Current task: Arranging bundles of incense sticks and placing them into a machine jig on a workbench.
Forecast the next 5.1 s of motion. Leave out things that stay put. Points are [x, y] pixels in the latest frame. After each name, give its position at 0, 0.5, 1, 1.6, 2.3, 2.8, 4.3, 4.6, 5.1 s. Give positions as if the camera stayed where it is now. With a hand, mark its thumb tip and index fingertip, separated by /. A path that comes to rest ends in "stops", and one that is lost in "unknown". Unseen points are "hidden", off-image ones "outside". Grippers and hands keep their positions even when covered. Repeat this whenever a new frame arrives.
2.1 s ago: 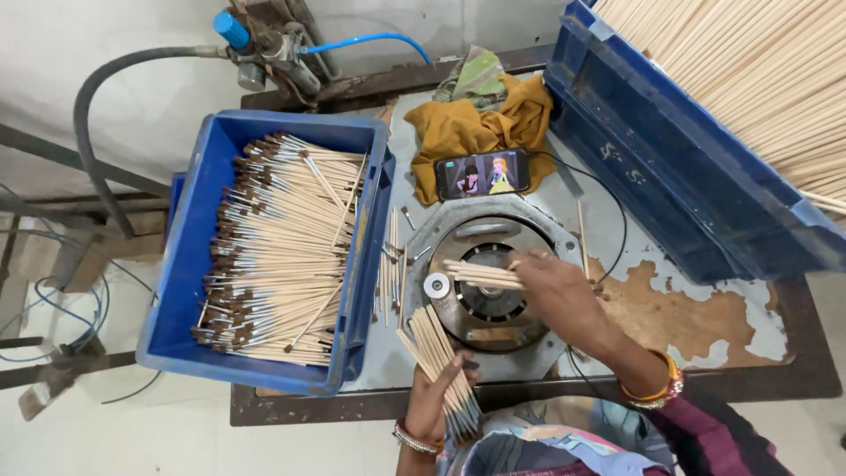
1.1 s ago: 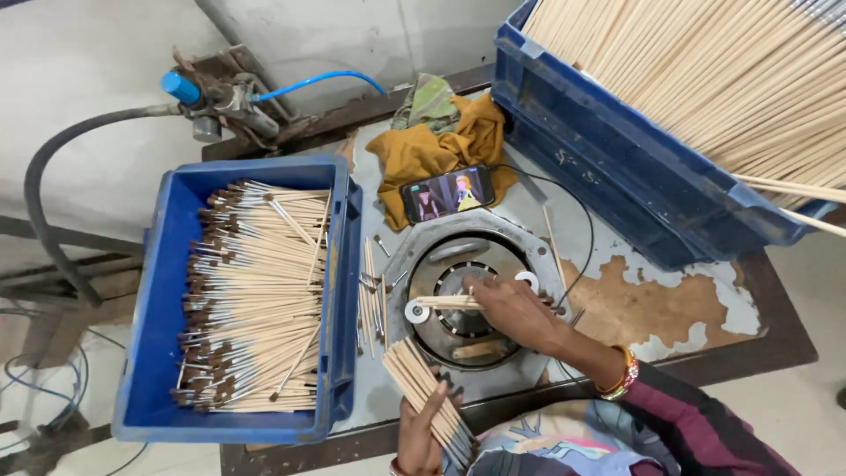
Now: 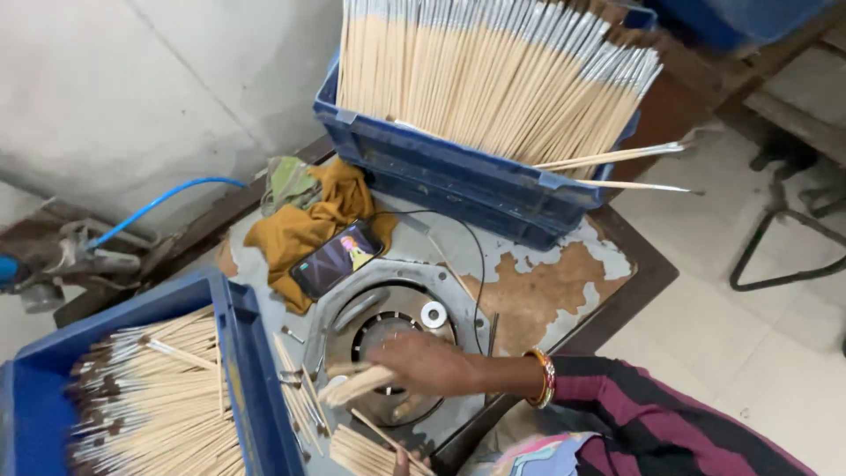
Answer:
bundle of wooden-handled brushes: [377, 378] [387, 364] [390, 429] [382, 357] [384, 364] [484, 329] [505, 365] [503, 358] [503, 330]
large bundle of wooden-handled brushes: [377, 457] [393, 461] [383, 461] [390, 467] outside outside outside outside outside
left hand: [397, 434]/[397, 427] [394, 449]/[384, 436] [397, 447]/[387, 435] [393, 449]/[392, 439] [388, 452]/[385, 443] outside outside outside outside
right hand: [388, 384]/[376, 368] [391, 355]/[379, 346] [399, 430]/[390, 409] [387, 362]/[372, 355] [397, 352]/[381, 346] [467, 344]/[473, 347] [490, 381]/[492, 380] [490, 379]/[491, 381] [504, 339]/[494, 331]

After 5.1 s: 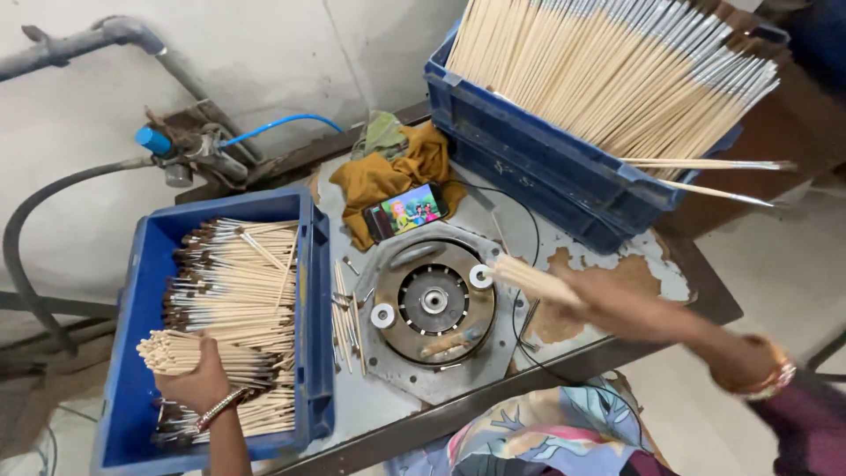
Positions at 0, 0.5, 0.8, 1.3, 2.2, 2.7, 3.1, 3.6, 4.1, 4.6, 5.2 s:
bundle of wooden-handled brushes: [562, 292] [575, 45] [574, 49] hidden hidden hidden hidden hidden hidden hidden hidden
large bundle of wooden-handled brushes: [205, 360] [201, 355] [198, 352] [198, 351] [200, 354] [195, 356] [198, 352] [154, 406] [432, 418] [391, 402] [415, 417]
small bundle of wooden-handled brushes: hidden hidden hidden hidden hidden hidden hidden hidden hidden [459, 251] [436, 278]
left hand: [207, 332]/[181, 333] [205, 332]/[173, 330] [205, 330]/[172, 330] [203, 328]/[173, 329] [207, 331]/[177, 332] [203, 330]/[169, 333] [204, 329]/[164, 330] [134, 382]/[145, 376] [431, 383]/[420, 362] [394, 376]/[384, 370] [407, 392]/[400, 379]
right hand: [561, 299]/[553, 292] [604, 27]/[562, 18] [602, 51]/[547, 29] [561, 74]/[530, 75] [590, 61]/[560, 30] [561, 116]/[534, 99] [589, 111]/[556, 100] [587, 297]/[563, 275] [392, 373]/[375, 359] [471, 249]/[469, 257] [435, 291]/[433, 292]

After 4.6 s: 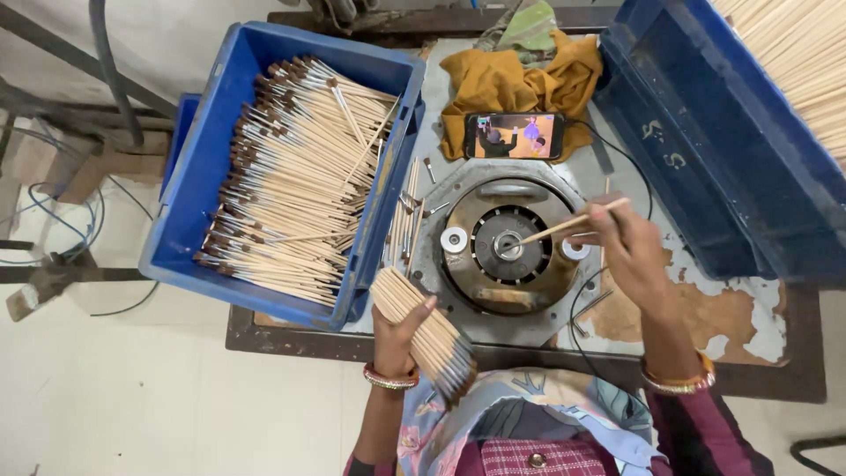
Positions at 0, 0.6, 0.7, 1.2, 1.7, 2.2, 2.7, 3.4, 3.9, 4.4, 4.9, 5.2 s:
large bundle of wooden-handled brushes: [426, 333] [442, 355] [446, 356] [439, 361] [455, 337] [438, 369] [444, 342] [450, 345] [431, 366] [445, 359] [455, 348] [445, 363]
small bundle of wooden-handled brushes: [571, 222] [522, 235] [527, 244] [521, 245] [497, 315] [515, 258] [552, 250] [516, 300] [522, 258] [521, 250] [490, 323] [522, 254]
left hand: [439, 312]/[429, 300] [444, 330]/[438, 314] [454, 331]/[447, 314] [426, 315]/[430, 309] [473, 331]/[465, 304] [437, 336]/[431, 320] [459, 320]/[449, 304] [469, 330]/[461, 298] [435, 339]/[431, 326] [440, 314]/[440, 309] [475, 338]/[469, 302] [441, 320]/[442, 314]
right hand: [588, 227]/[577, 232] [516, 248]/[512, 248] [506, 267]/[503, 266] [528, 254]/[523, 234] [502, 310]/[497, 297] [522, 258]/[518, 250] [539, 266]/[538, 246] [521, 302]/[506, 279] [521, 269]/[510, 251] [536, 258]/[524, 239] [498, 320]/[489, 304] [533, 260]/[524, 240]

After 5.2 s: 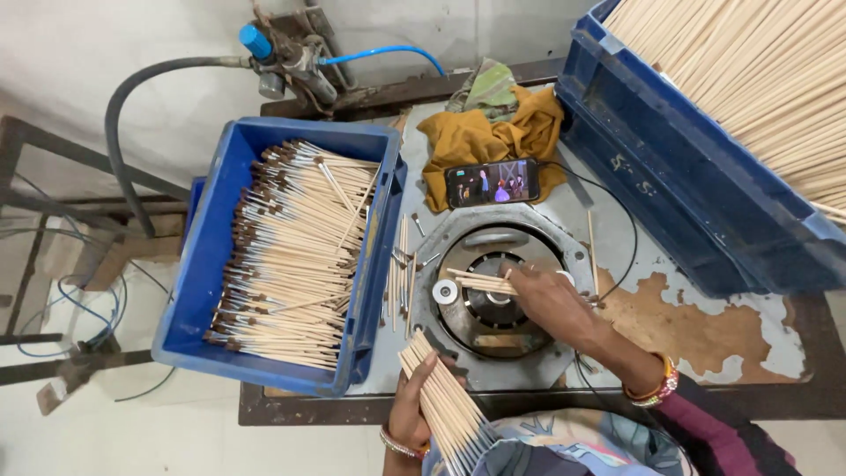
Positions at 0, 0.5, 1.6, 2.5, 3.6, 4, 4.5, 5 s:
large bundle of wooden-handled brushes: [446, 403] [448, 384] [447, 399] [444, 400] [440, 403] [448, 394] [441, 396] [435, 403]
small bundle of wooden-handled brushes: [506, 286] [474, 356] [502, 291] [502, 292] [496, 298] [519, 286] [486, 326] [500, 293]
left hand: [437, 360]/[439, 353] [466, 375]/[455, 344] [456, 374]/[447, 358] [439, 368]/[438, 358] [447, 378]/[442, 366] [459, 369]/[451, 355] [457, 377]/[447, 359] [430, 369]/[433, 361]
right hand: [518, 290]/[507, 272] [486, 349]/[470, 330] [519, 294]/[505, 277] [517, 293]/[505, 278] [499, 309]/[488, 289] [523, 306]/[512, 287] [487, 339]/[480, 314] [511, 292]/[499, 275]

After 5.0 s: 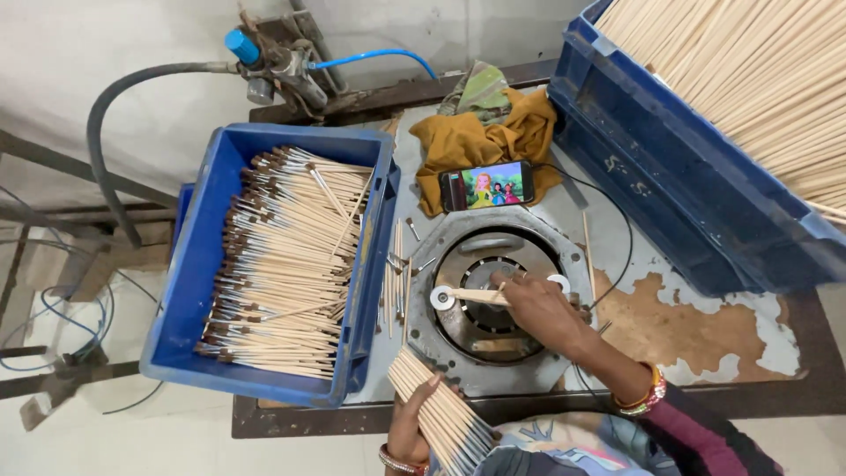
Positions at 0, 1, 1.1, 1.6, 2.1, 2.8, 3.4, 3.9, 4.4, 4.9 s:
large bundle of wooden-handled brushes: [440, 413] [442, 399] [442, 396] [446, 409] [458, 395] [451, 399] [445, 417] [451, 396] [447, 408] [443, 411]
small bundle of wooden-handled brushes: [500, 299] [501, 295] [496, 325] [505, 299] [497, 364] [484, 349] [503, 303] [532, 298] [499, 321] [508, 303]
left hand: [433, 379]/[435, 370] [447, 382]/[440, 370] [454, 383]/[444, 366] [437, 378]/[435, 365] [474, 384]/[466, 357] [467, 383]/[457, 364] [443, 394]/[439, 381] [463, 376]/[453, 362] [459, 390]/[451, 373] [448, 391]/[443, 377]
right hand: [510, 297]/[497, 280] [506, 303]/[497, 286] [494, 333]/[487, 310] [514, 297]/[499, 280] [501, 363]/[490, 344] [492, 349]/[479, 326] [506, 300]/[498, 287] [515, 318]/[503, 299] [498, 329]/[488, 310] [519, 305]/[501, 281]

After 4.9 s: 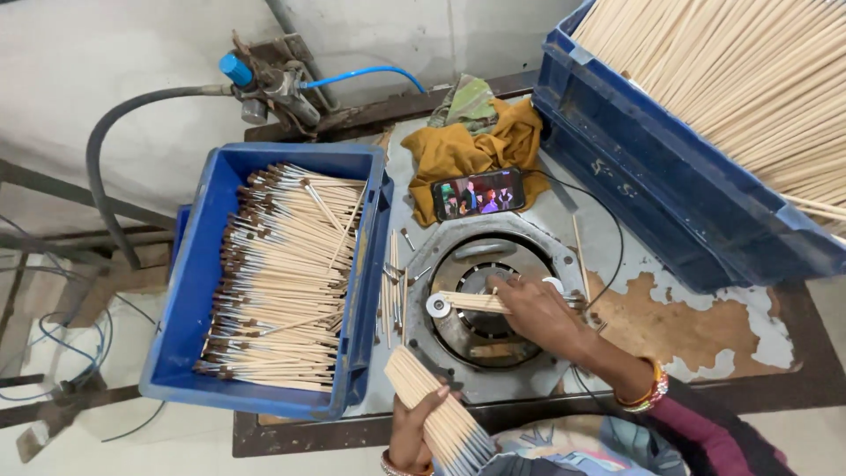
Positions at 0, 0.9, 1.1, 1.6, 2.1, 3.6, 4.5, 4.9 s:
large bundle of wooden-handled brushes: [438, 413] [438, 417] [438, 412] [438, 405] [441, 406] [438, 416] [437, 413] [438, 394]
small bundle of wooden-handled brushes: [500, 304] [502, 309] [500, 300] [512, 300] [487, 330] [499, 306] [499, 303] [519, 335]
left hand: [442, 393]/[437, 379] [435, 387]/[436, 381] [442, 393]/[441, 382] [444, 383]/[443, 372] [456, 394]/[451, 379] [440, 394]/[439, 384] [443, 399]/[441, 387] [461, 385]/[458, 371]
right hand: [510, 306]/[493, 283] [507, 309]/[492, 284] [502, 310]/[489, 290] [511, 304]/[500, 289] [481, 343]/[478, 317] [499, 310]/[490, 291] [503, 314]/[488, 287] [510, 351]/[499, 329]

